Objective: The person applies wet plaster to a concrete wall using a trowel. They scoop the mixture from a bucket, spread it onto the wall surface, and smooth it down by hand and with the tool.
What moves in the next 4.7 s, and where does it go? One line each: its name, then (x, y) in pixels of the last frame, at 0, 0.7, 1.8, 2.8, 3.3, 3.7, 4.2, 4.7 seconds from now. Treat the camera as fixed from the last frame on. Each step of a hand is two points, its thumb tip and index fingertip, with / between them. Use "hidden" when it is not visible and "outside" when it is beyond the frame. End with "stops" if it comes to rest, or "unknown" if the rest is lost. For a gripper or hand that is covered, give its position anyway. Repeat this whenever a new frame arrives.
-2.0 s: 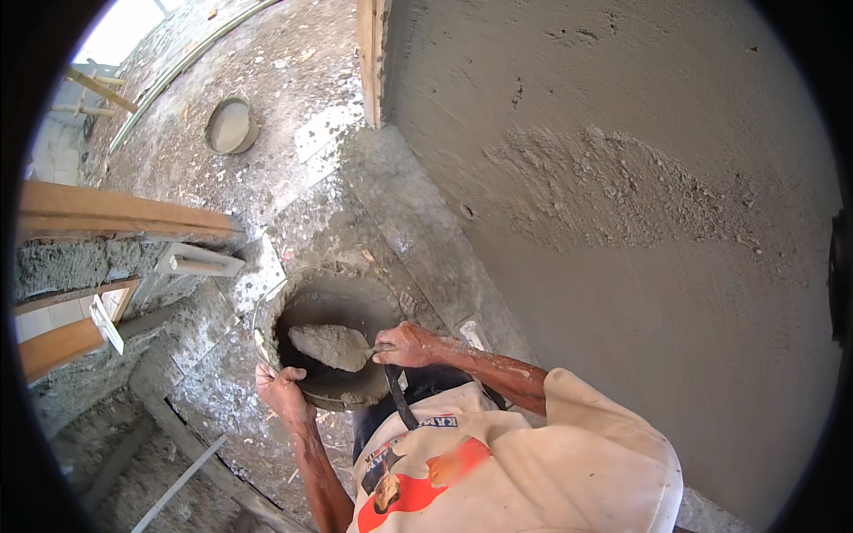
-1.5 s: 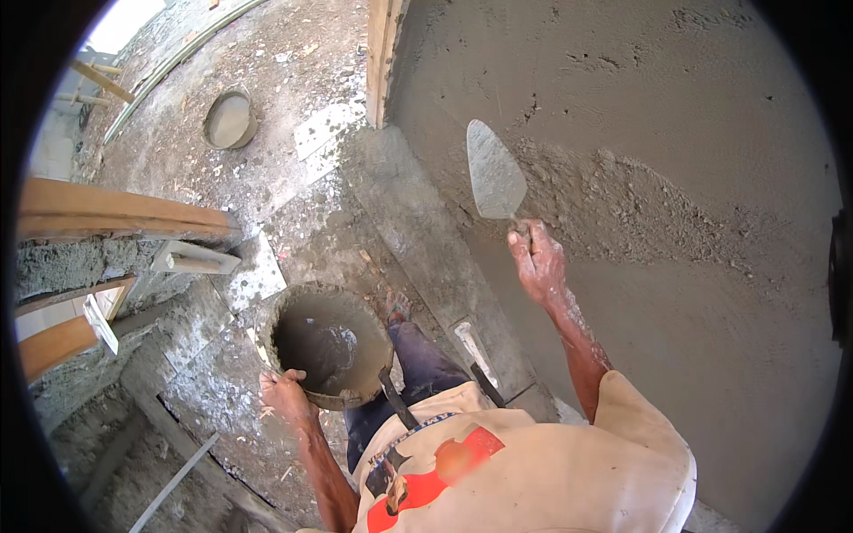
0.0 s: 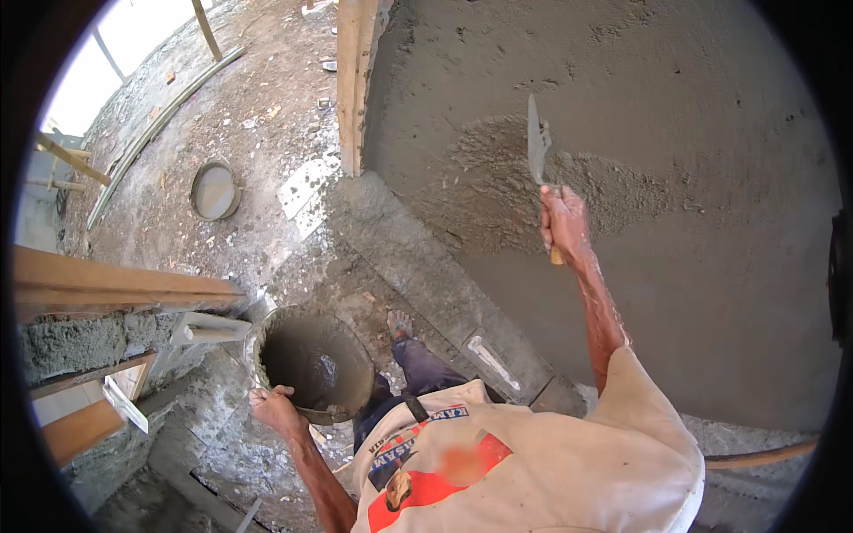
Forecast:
white mortar-coated bucket: (313, 364) (350, 316) (304, 366) (372, 312) (329, 303) (296, 361) (308, 363) (323, 345)
pointed steel trowel with wooden handle: (538, 157) (362, 302) (608, 107) (368, 331) (363, 310) (496, 222) (613, 181) (500, 261)
left hand: (282, 391)/(265, 395) (322, 322)/(303, 323) (261, 388)/(255, 387) (338, 305)/(320, 304) (294, 331)/(275, 333) (267, 381)/(261, 380) (268, 378)/(269, 377) (298, 362)/(280, 367)
right hand: (534, 196)/(534, 204) (402, 331)/(403, 325) (594, 152)/(594, 172) (399, 356)/(403, 349) (398, 334)/(405, 317) (553, 250)/(558, 259) (635, 222)/(637, 241) (473, 438)/(478, 435)

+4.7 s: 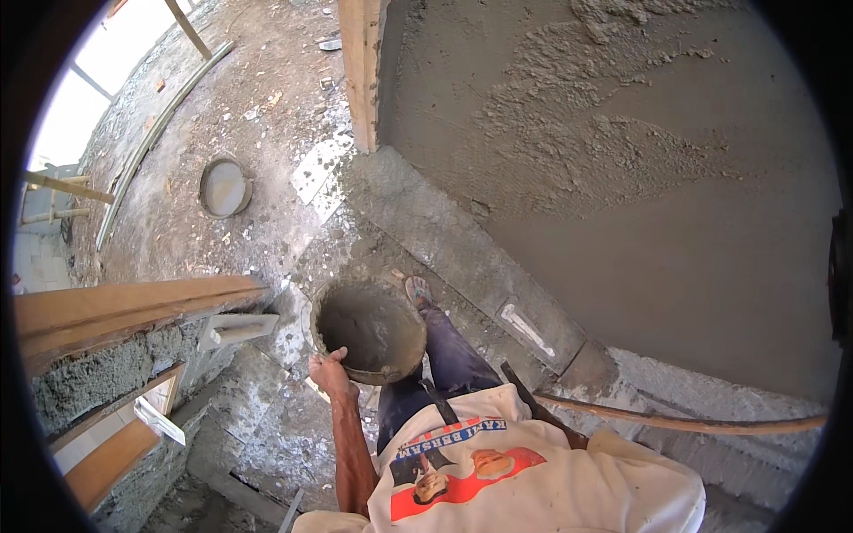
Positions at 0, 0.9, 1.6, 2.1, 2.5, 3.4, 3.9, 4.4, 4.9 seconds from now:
white mortar-coated bucket: (369, 330) (377, 252) (379, 246) (380, 249) (378, 249) (377, 250) (383, 248) stops
pointed steel trowel with wooden handle: (547, 230) (477, 273) (470, 237) (471, 235) (447, 272) (524, 302) (467, 252) (447, 241) (457, 228)
left hand: (343, 351)/(326, 358) (351, 254)/(348, 263) (356, 233)/(355, 245) (355, 233)/(353, 245) (352, 234)/(352, 247) (354, 236)/(352, 247) (366, 230)/(361, 240) (362, 230)/(357, 241) (368, 226)/(362, 237)
right hand: (520, 411)/(524, 407) (477, 289)/(483, 290) (474, 247)/(480, 249) (473, 250)/(481, 247) (466, 274)/(467, 277) (515, 313)/(521, 315) (469, 260)/(475, 257) (450, 266)/(456, 260) (456, 238)/(461, 236)

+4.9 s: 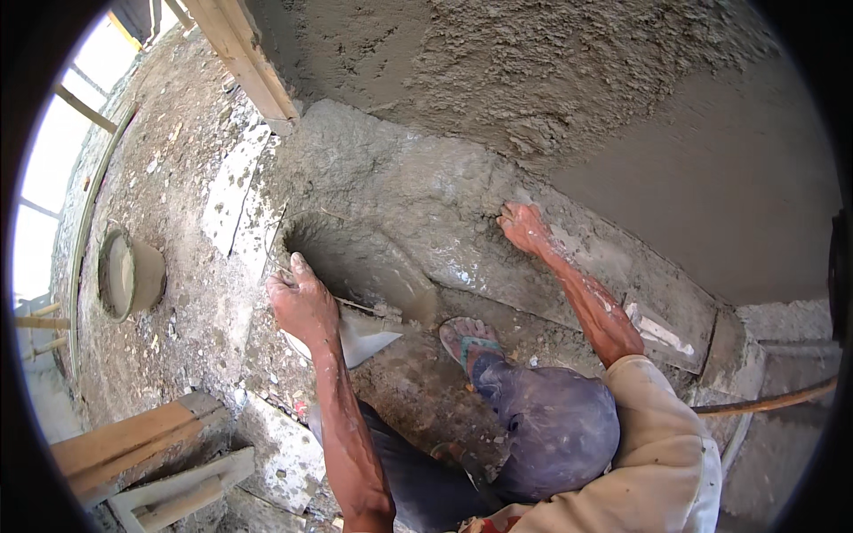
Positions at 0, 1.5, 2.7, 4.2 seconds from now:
white mortar-coated bucket: (355, 284) (335, 284) (349, 273) (347, 283)
pointed steel trowel with wooden handle: (490, 204) (365, 280) (433, 189) (548, 321)
left hand: (294, 257)/(295, 287) (280, 225)/(276, 250) (283, 218)/(280, 243) (287, 216)/(278, 243)
right hand: (496, 222)/(503, 217) (419, 289)/(412, 269) (438, 214)/(437, 196) (539, 341)/(545, 341)

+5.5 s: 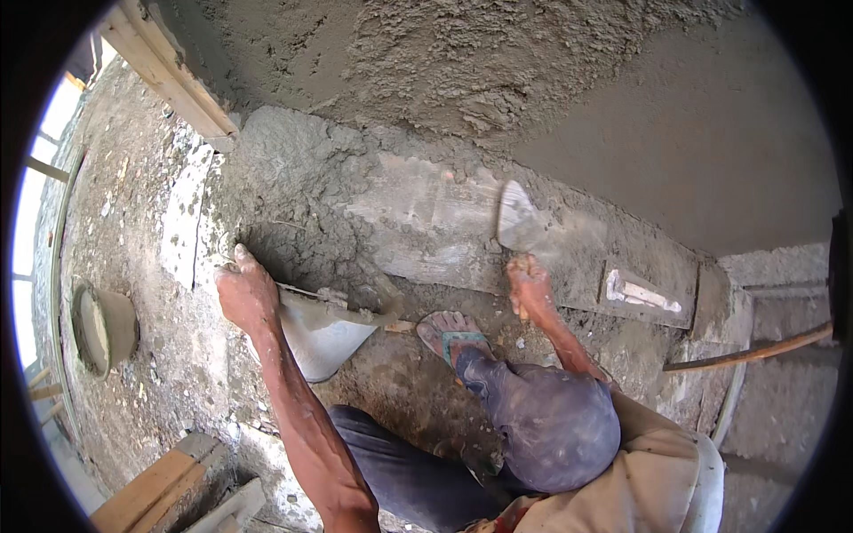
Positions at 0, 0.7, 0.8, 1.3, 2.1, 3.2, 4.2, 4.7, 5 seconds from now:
white mortar-coated bucket: (317, 298) (321, 296) (318, 296) (320, 292) (309, 291) (300, 292) (309, 281) stops
pointed steel trowel with wooden handle: (518, 225) (468, 198) (447, 189) (429, 205) (374, 207) (316, 189) (336, 159) (328, 172) (327, 229)
right hand: (512, 267)/(513, 267) (455, 230)/(461, 230) (445, 229)/(452, 226) (429, 240)/(434, 236) (396, 228)/(405, 229) (338, 201)/(346, 206) (358, 167)/(364, 162) (351, 178)/(358, 178) (384, 238)/(380, 217)

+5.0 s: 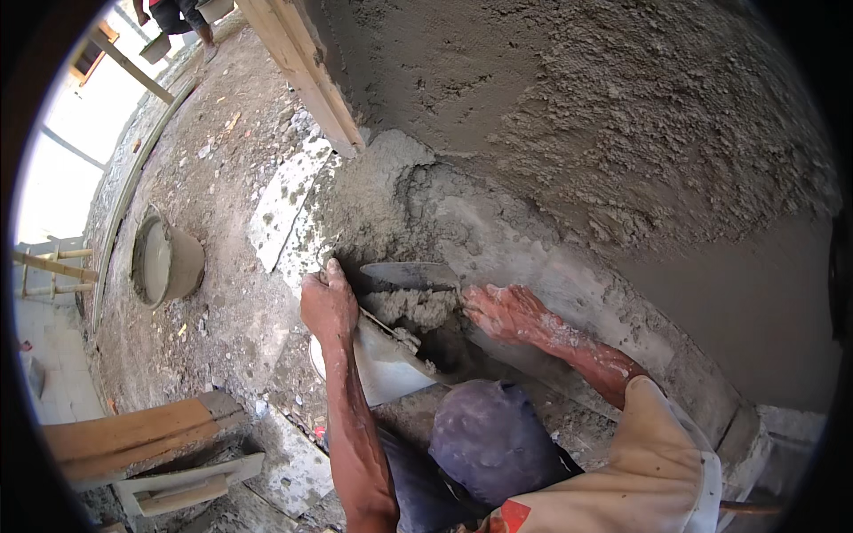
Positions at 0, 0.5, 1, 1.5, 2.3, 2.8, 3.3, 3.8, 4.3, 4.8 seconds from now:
white mortar-coated bucket: (389, 326) (392, 333) (355, 368) (351, 362) (358, 350) (365, 340) (369, 332) (371, 335) (348, 376) (351, 372)
pointed steel trowel with wooden handle: (424, 277) (508, 296) (501, 356) (406, 271) (410, 260) (399, 219) (405, 223) (428, 261) (456, 317) (395, 239)
left hand: (335, 263)/(333, 286) (323, 298)/(327, 324) (267, 369)/(279, 368) (269, 360)/(279, 357) (277, 342)/(292, 349) (288, 330)/(303, 342) (297, 316)/(310, 335) (297, 316)/(311, 335) (266, 383)/(275, 379) (269, 377)/(281, 381)
right hand: (475, 307)/(478, 284) (531, 329)/(534, 330) (525, 366)/(540, 370) (428, 278)/(444, 291) (427, 272)/(436, 276) (408, 234)/(417, 239) (418, 236)/(432, 244) (458, 291)/(471, 285) (481, 330)/(494, 336) (406, 249)/(417, 261)

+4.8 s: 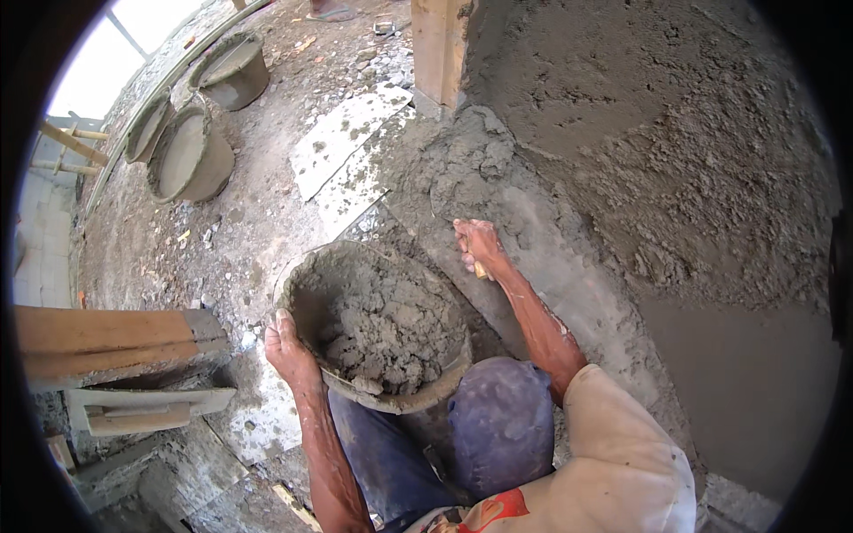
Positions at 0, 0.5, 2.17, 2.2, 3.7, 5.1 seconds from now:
white mortar-coated bucket: (375, 328) (383, 315) (392, 306) (393, 305) (382, 318) (390, 311)
pointed steel trowel with wooden handle: (449, 209) (486, 216) (479, 188) (483, 191) (451, 193) (417, 212)
left hand: (282, 311)/(294, 318) (296, 290)/(308, 305) (309, 278)/(320, 287) (309, 277)/(320, 287) (289, 298)/(303, 309) (295, 289)/(310, 290)
right hand: (457, 222)/(463, 236) (495, 246)/(505, 239) (500, 213)/(514, 213) (501, 225)/(516, 224) (478, 211)/(472, 224) (465, 260)/(481, 245)

